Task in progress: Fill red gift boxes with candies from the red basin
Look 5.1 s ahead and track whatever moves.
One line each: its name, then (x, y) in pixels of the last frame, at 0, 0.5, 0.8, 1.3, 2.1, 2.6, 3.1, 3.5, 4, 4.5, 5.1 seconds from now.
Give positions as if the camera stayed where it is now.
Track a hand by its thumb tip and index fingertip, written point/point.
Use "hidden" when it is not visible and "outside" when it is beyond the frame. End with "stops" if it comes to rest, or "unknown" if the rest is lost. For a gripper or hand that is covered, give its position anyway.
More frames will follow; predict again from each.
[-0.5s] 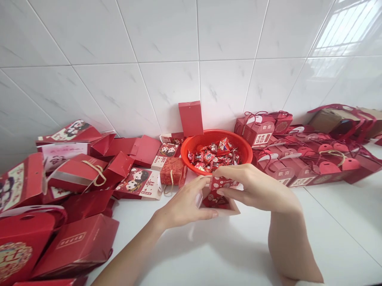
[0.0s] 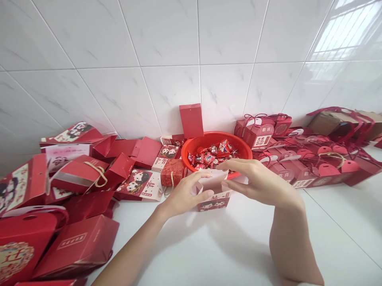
cream and red gift box with cartoon couple: (213, 192) (207, 192) (205, 192) (208, 202) outside hidden hidden hidden (372, 192) stops
red gift box with bride and groom picture: (22, 187) (22, 187) (22, 187) (22, 187) (22, 187) (22, 187) (22, 187) (22, 187) (21, 173) (115, 164) (210, 209)
left hand: (214, 193)/(213, 177) (197, 173)/(196, 161) (193, 172)/(190, 159) (196, 181)/(199, 179) (198, 173)/(201, 171) (198, 175)/(201, 173) (199, 177)/(202, 175) (111, 149)/(111, 143) (49, 175)/(26, 160) (100, 155)/(111, 153) (217, 185)/(217, 191)
right hand: (224, 180)/(215, 174) (219, 175)/(212, 153) (214, 178)/(205, 157) (213, 170)/(222, 176) outside unknown

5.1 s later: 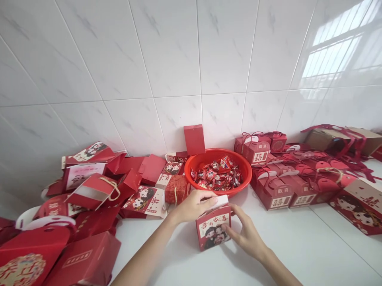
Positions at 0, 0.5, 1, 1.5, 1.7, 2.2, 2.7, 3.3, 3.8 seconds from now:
red gift box with bride and groom picture: (214, 225) (205, 229) stops
handful of red wrapped candies: hidden hidden hidden hidden (221, 169) (222, 167) (226, 163) stops
left hand: (219, 199)/(219, 205) (218, 175)/(221, 181) (212, 191)/(223, 180) unknown
right hand: (223, 223)/(221, 207) (228, 227)/(220, 209) (233, 216)/(230, 199) (238, 188)/(238, 181) (231, 171)/(232, 166) (218, 168)/(220, 167) (227, 159)/(228, 162) stops

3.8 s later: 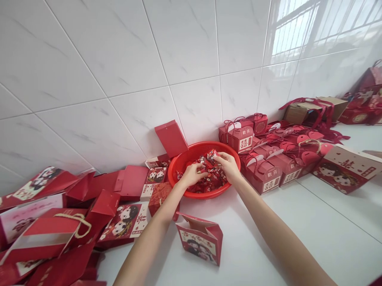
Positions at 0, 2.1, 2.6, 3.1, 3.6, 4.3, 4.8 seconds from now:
left hand: (207, 173)/(206, 169) (205, 182)/(213, 178) (206, 179)/(208, 179) (198, 170)/(203, 169) (207, 179)/(210, 174) (203, 163)/(205, 157) (196, 173)/(196, 163)
right hand: (212, 155)/(213, 156) (213, 154)/(215, 154) (214, 155)/(216, 154) (213, 157)/(215, 154) (213, 157)/(215, 154) (209, 160)/(211, 157) (206, 165)/(209, 162)

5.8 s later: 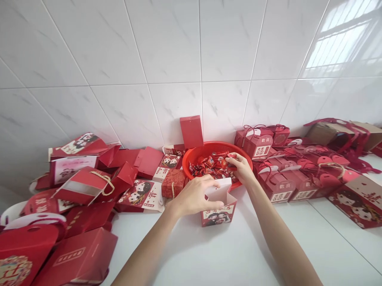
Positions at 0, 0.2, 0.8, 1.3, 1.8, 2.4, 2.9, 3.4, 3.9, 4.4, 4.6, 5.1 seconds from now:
red gift box with bride and groom picture: (218, 207) (219, 206) (220, 209) (223, 210) (229, 215) (227, 207) (227, 207) (227, 207) (227, 206) (227, 205) (228, 205) (219, 196)
handful of red wrapped candies: (230, 158) (234, 157) (225, 193) hidden hidden hidden hidden hidden hidden hidden hidden hidden
red and white candy packet: hidden hidden hidden hidden hidden hidden (211, 160) (232, 156) (231, 183) hidden hidden hidden
left hand: (222, 205)/(222, 190) (223, 207)/(221, 186) (224, 207)/(224, 188) (228, 218)/(228, 192) (229, 227)/(234, 207) (204, 161)/(207, 162) (208, 164)/(205, 166) (226, 163)/(224, 167) (222, 191)/(223, 189) (223, 196)/(225, 184) (221, 199)/(227, 183) (204, 174)/(207, 171)
right hand: (225, 158)/(228, 158) (227, 159)/(231, 158) (227, 186)/(221, 184) (219, 192)/(218, 190) (229, 203)/(227, 195) (238, 183)/(237, 183) (241, 181)/(238, 178) (239, 161)/(237, 150) (237, 176)/(230, 176) (233, 177)/(230, 179) (234, 179)/(229, 174) (229, 181)/(225, 171)

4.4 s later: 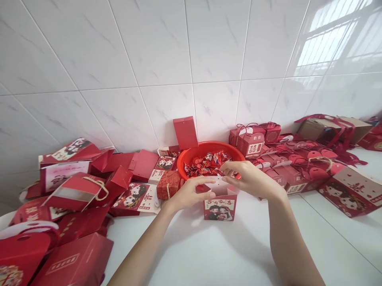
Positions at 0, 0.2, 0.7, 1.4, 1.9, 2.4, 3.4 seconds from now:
red gift box with bride and groom picture: (220, 203) (221, 202) (211, 195) (210, 201) (204, 204) (213, 203) (351, 201)
left hand: (216, 194)/(219, 182) (215, 197)/(220, 182) (197, 174)/(200, 170) (196, 178)/(199, 178) (197, 178)/(198, 172) (193, 169)/(198, 172) (206, 178)/(206, 185)
right hand: (224, 175)/(222, 177) (225, 177)/(221, 173) (220, 179)/(217, 170) (219, 175)/(220, 174) (216, 179)/(218, 179) (222, 176)/(226, 181) (376, 193)/(381, 201)

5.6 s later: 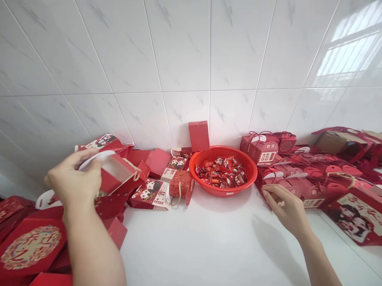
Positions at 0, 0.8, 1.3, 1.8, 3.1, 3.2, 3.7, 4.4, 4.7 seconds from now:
red gift box with tan rope handles: (115, 172) (221, 209) (215, 210) stops
left hand: (105, 153)/(99, 147) (222, 191)/(228, 197) (197, 198)/(213, 186) (192, 200)/(207, 199) (211, 170)/(216, 167) (214, 171)/(217, 170) (209, 176)/(215, 175) (216, 170)/(215, 173) (216, 171)/(215, 172)
right hand: (267, 191)/(263, 193) (229, 215)/(228, 214) (236, 209)/(234, 208) (233, 207)/(231, 204) (242, 196)/(238, 194) (241, 197)/(238, 195) (240, 198)/(238, 195) (239, 198)/(237, 196) (242, 187)/(239, 189)

